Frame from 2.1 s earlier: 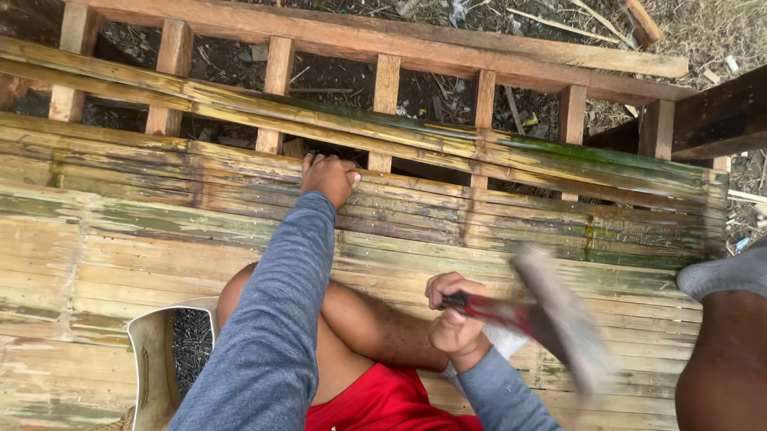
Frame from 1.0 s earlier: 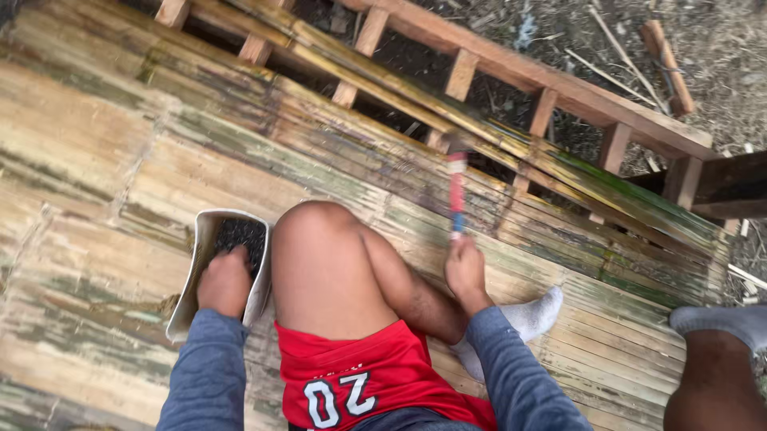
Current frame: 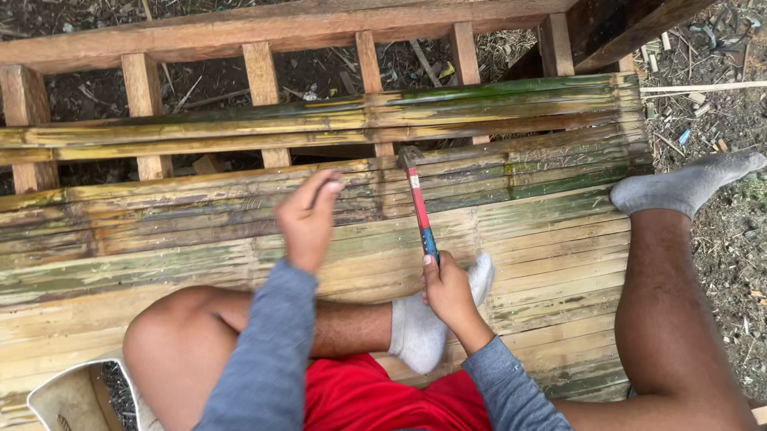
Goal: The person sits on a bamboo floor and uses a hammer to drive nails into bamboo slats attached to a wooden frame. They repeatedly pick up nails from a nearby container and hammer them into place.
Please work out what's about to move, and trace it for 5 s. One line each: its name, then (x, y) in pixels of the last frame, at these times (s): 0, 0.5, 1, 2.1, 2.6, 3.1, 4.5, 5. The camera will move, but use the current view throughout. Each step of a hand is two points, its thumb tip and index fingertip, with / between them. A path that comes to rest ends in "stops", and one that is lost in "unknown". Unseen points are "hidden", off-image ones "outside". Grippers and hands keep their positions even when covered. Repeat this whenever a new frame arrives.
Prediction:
claw hammer with red and blue handle: (418, 204) (429, 200) (428, 187) (427, 181) (460, 172) (437, 166) (220, 180) (194, 172)
left hand: (333, 182)/(329, 165) (388, 155)/(388, 149) (389, 156)/(389, 152) (398, 183)/(373, 152) (387, 182)/(366, 138) (50, 338)/(34, 330) (155, 156)/(150, 152) (166, 161)/(166, 158)
right hand: (426, 256)/(428, 267) (437, 258)/(432, 271) (436, 243)/(436, 250) (432, 233)/(429, 242) (445, 233)/(442, 237) (438, 220)/(442, 236) (259, 222)/(279, 235) (229, 220)/(249, 230)

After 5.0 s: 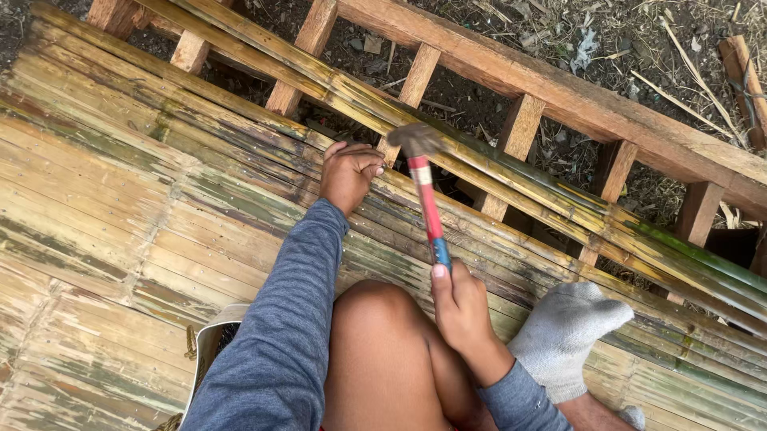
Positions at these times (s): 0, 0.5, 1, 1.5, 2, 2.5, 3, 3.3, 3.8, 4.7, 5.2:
claw hammer with red and blue handle: (428, 204) (489, 216) (514, 251) (480, 233) (440, 251) (421, 221) (344, 159) (331, 151) (353, 144) (488, 209) (324, 146)
left hand: (383, 162)/(385, 160) (355, 152)/(346, 147) (355, 155)/(347, 152) (316, 200)/(310, 178) (262, 355)/(251, 347) (256, 361)/(252, 346) (269, 115)/(280, 114) (274, 117)/(273, 113) (261, 118)/(263, 105) (251, 118)/(253, 99) (239, 111)/(249, 103)
right hand: (438, 266)/(441, 280) (472, 296)/(456, 291) (474, 295)/(462, 284) (451, 275)/(447, 268) (460, 307)/(463, 322) (444, 275)/(451, 288) (372, 210)/(384, 224) (365, 210)/(377, 220) (367, 216)/(366, 220) (398, 235)/(389, 216) (350, 198)/(362, 202)

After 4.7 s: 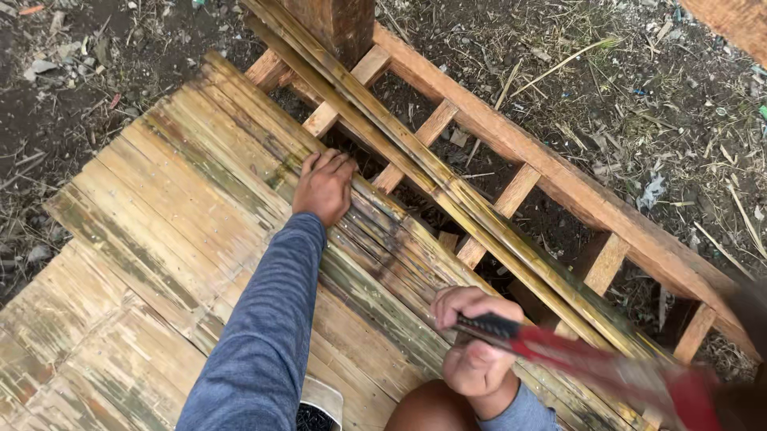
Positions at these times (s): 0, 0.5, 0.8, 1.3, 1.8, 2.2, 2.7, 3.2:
claw hammer with red and blue handle: (587, 363) (407, 226) (436, 263) (463, 391) outside (428, 369) (371, 236) (320, 115)
white plastic nail container: (318, 409) (318, 409) (318, 409) (318, 409) outside outside outside hidden
left hand: (346, 180)/(353, 164) (339, 172)/(349, 166) (332, 220)/(334, 211) (252, 372)/(253, 351) (196, 388)/(204, 373) (175, 396)/(169, 384) (190, 282)/(195, 263) (229, 91)/(231, 77)
right hand: (485, 355)/(474, 329) (419, 283)/(425, 286) (453, 324)/(457, 335) outside outside outside (398, 295)/(408, 314) (354, 168)/(370, 182)

